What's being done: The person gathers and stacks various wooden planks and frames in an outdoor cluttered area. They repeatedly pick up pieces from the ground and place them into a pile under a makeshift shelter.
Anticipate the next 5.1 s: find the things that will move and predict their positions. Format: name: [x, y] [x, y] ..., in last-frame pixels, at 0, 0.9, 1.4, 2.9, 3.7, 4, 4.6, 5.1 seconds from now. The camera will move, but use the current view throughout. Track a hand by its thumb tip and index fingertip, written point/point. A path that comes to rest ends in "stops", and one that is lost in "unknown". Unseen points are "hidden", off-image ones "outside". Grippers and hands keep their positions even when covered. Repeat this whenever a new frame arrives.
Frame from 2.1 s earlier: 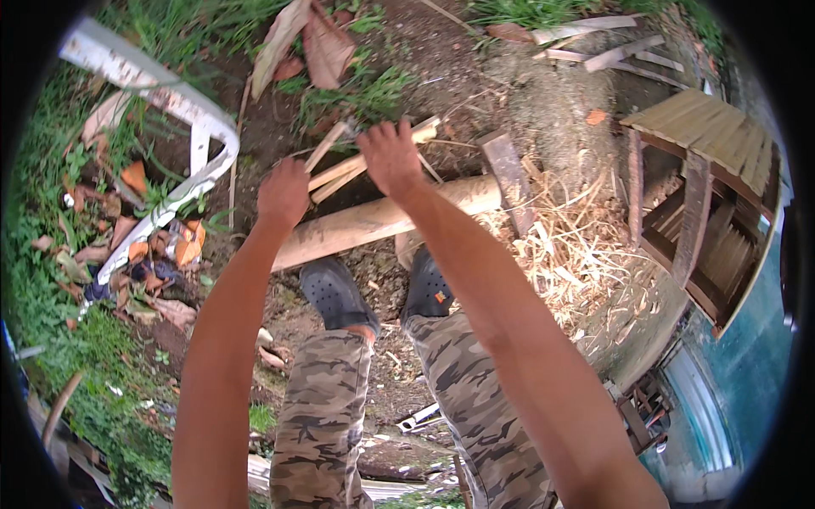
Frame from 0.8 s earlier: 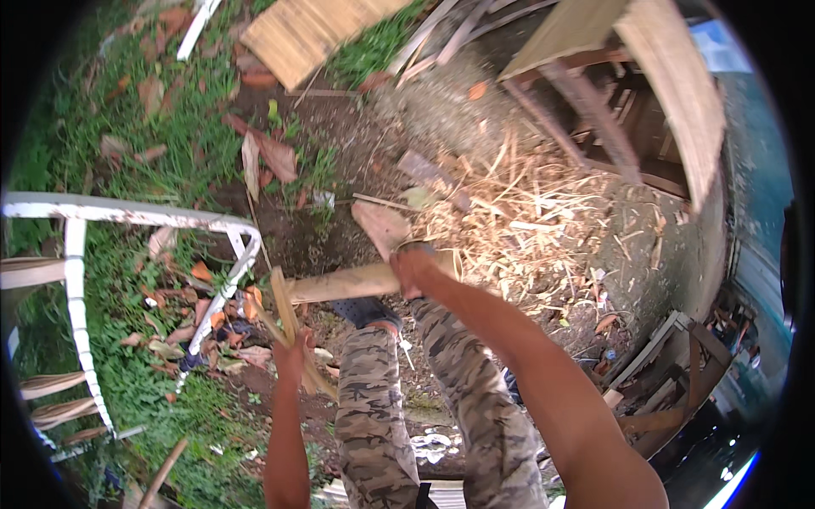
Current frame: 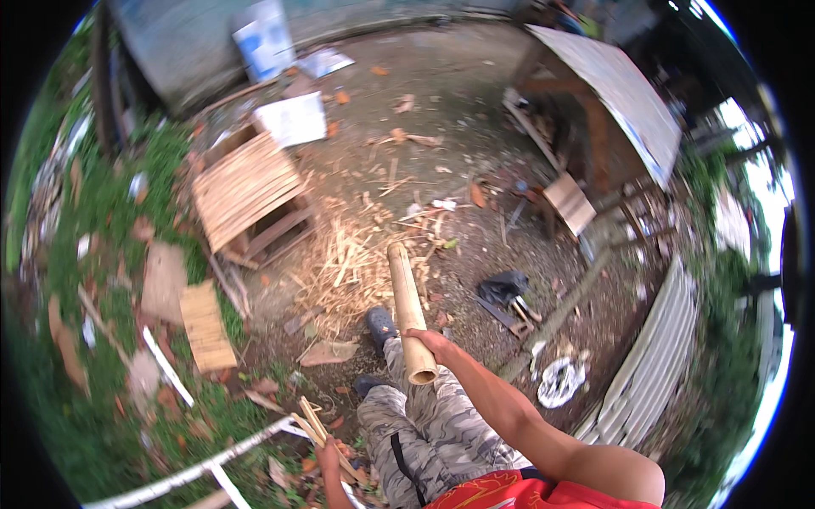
thick bamboo tube: [410, 312] [548, 325] [544, 247] [558, 125] stops
bunch of short bamboo strips: [325, 442] [431, 273] [462, 202] [541, 172] [545, 152] [549, 116] [549, 116] hidden
left hand: [328, 435]/[332, 438] [450, 278]/[443, 281] [469, 200]/[466, 207] [536, 168]/[535, 181] [534, 174]/[525, 187] [524, 197]/[516, 207] [518, 177]/[511, 177] [502, 195]/[499, 199]
right hand: [405, 333]/[407, 340] [556, 318]/[545, 326] [554, 240]/[544, 251] [545, 174]/[539, 181] [546, 152]/[545, 155] [556, 139]/[560, 143] [573, 231]/[572, 237] [556, 179]/[559, 182]

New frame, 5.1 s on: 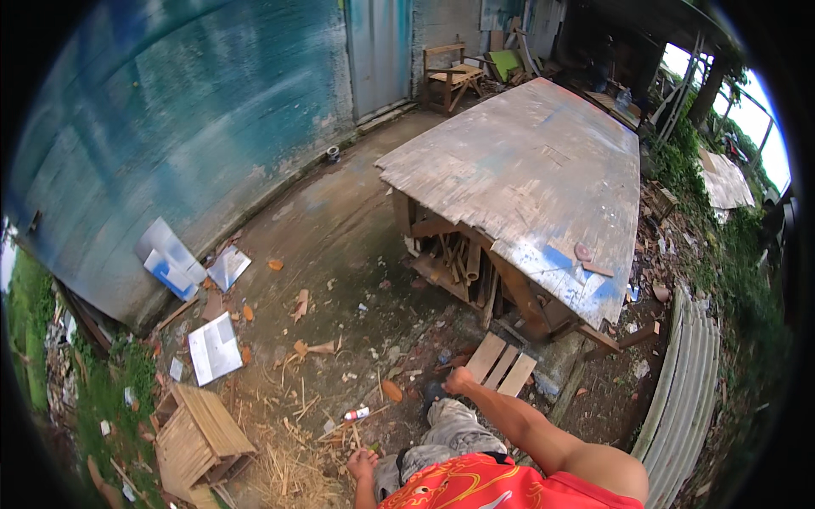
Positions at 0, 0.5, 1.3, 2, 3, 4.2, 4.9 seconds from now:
long thin bamboo stick: hidden hidden hidden hidden [171, 465] [235, 442] [236, 470]
left hand: [362, 450]/[365, 449] outside outside outside outside [226, 488]/[220, 485] [212, 482]/[215, 483]
right hand: [445, 389]/[452, 387] [342, 437]/[344, 429] [299, 475]/[301, 468] outside outside [212, 454]/[217, 447] [220, 472]/[224, 470]

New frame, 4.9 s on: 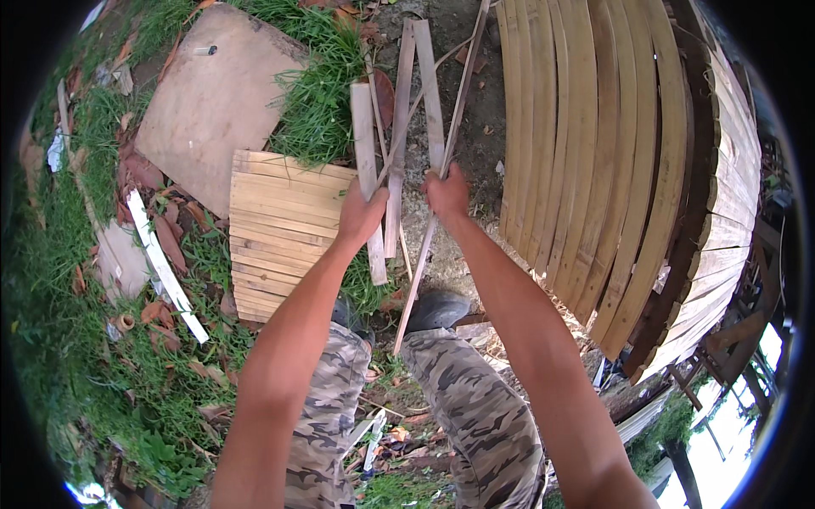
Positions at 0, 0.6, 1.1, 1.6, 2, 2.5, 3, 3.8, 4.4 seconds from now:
bunch of weathered wooden slats: [379, 178] [392, 173] [400, 167] [382, 172] [326, 179] [236, 245] [97, 350] hidden hidden
long thin bamboo stick: [442, 178] [434, 180] [437, 176] [445, 184] [400, 174] [380, 151] [372, 158] hidden hidden
left hand: [383, 189]/[374, 188] [406, 170]/[387, 170] [414, 175]/[393, 181] [395, 176]/[365, 168] [340, 171]/[329, 165] [266, 245]/[257, 238] [136, 372]/[122, 356] unknown
right hand: [428, 171]/[435, 168] [423, 168]/[423, 171] [422, 169]/[430, 177] [427, 188]/[437, 183] [391, 170]/[400, 164] [360, 157]/[371, 151] [360, 183]/[372, 138] outside unknown

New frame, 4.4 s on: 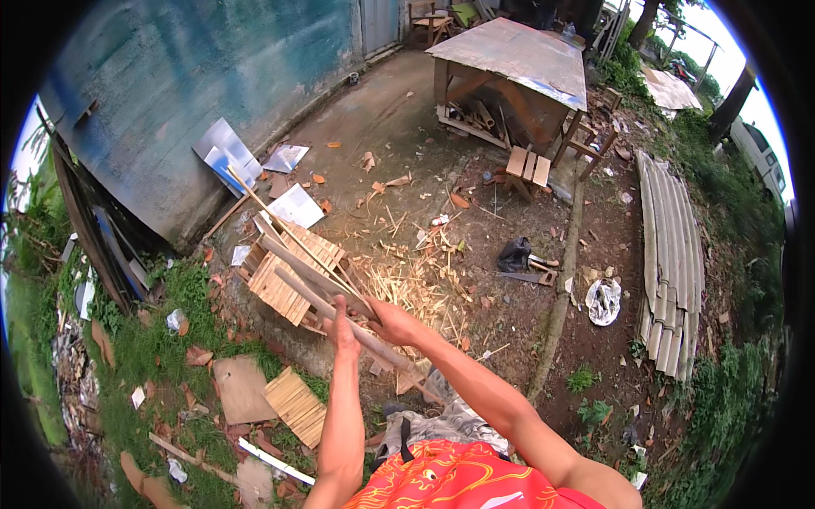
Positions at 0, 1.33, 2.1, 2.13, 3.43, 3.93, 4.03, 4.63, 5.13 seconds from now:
bunch of weathered wooden slats: [346, 324] [472, 215] [466, 157] [467, 155] [479, 138] [490, 140] [491, 140] [482, 111] [482, 111]
long thin bamboo stick: [337, 280] [483, 177] [491, 112] [493, 112] [496, 103] [496, 103] [496, 103] [496, 103] [493, 116]
left hand: [340, 297]/[341, 300] [481, 199]/[472, 203] [478, 146]/[471, 149] [479, 143]/[472, 146] [486, 143]/[486, 150] [497, 151]/[498, 160] [496, 153]/[498, 162] [493, 173]/[492, 183] [493, 195]/[491, 204]
right hand: [371, 324]/[361, 300] [526, 231]/[524, 238] [497, 136]/[498, 148] [494, 134]/[496, 146] [491, 140]/[491, 151] [503, 153]/[501, 156] [502, 150]/[500, 152] [497, 120]/[500, 120] [511, 137]/[516, 134]

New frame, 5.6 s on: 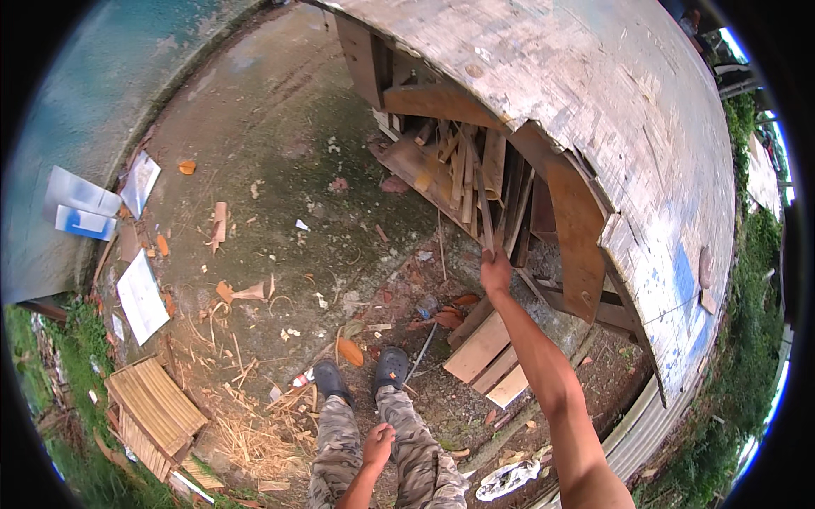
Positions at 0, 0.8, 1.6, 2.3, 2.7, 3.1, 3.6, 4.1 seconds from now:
left hand: [389, 428]/[386, 425] [341, 486]/[328, 475] outside outside [178, 482]/[187, 479] [173, 464]/[182, 461] [173, 462]/[180, 459] [177, 469]/[181, 469]
right hand: [489, 247]/[491, 247] [402, 472]/[408, 462] [291, 456]/[295, 447] [214, 441]/[217, 435] [148, 430]/[148, 419] [138, 425]/[136, 405] [139, 426]/[141, 420] [135, 427]/[136, 416]

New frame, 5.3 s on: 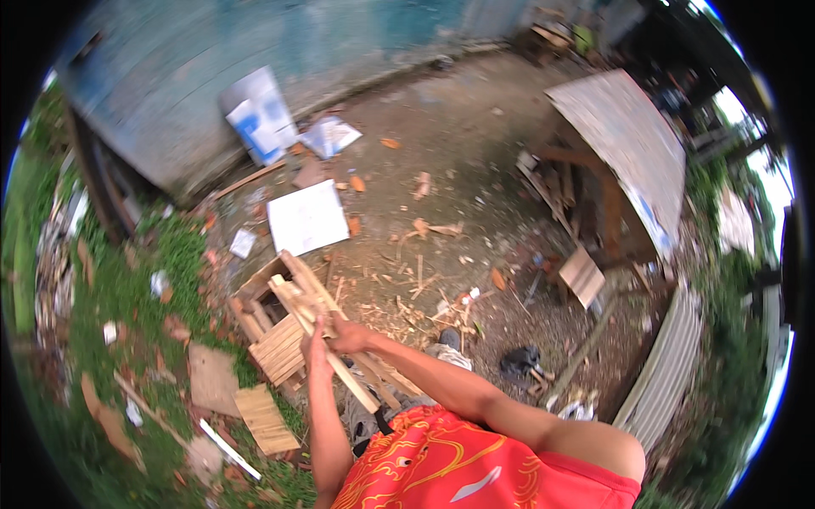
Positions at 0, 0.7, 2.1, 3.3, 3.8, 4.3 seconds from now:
bunch of split bamboo slats: [350, 337] [521, 252] [594, 241] [598, 204] [600, 212] [590, 212]
bunch of pale bamboo slats: [331, 356] [501, 254] [557, 261] [568, 230] stops
left hand: [320, 317]/[319, 318] [505, 225]/[495, 228] [551, 265]/[550, 268] [565, 232]/[563, 232] [570, 227]/[567, 227] [570, 226]/[567, 226]
right hand: [331, 346]/[335, 306] [524, 306]/[514, 295] [583, 256]/[582, 258] [590, 221]/[595, 223] [596, 230]/[600, 229] [586, 232]/[589, 230]

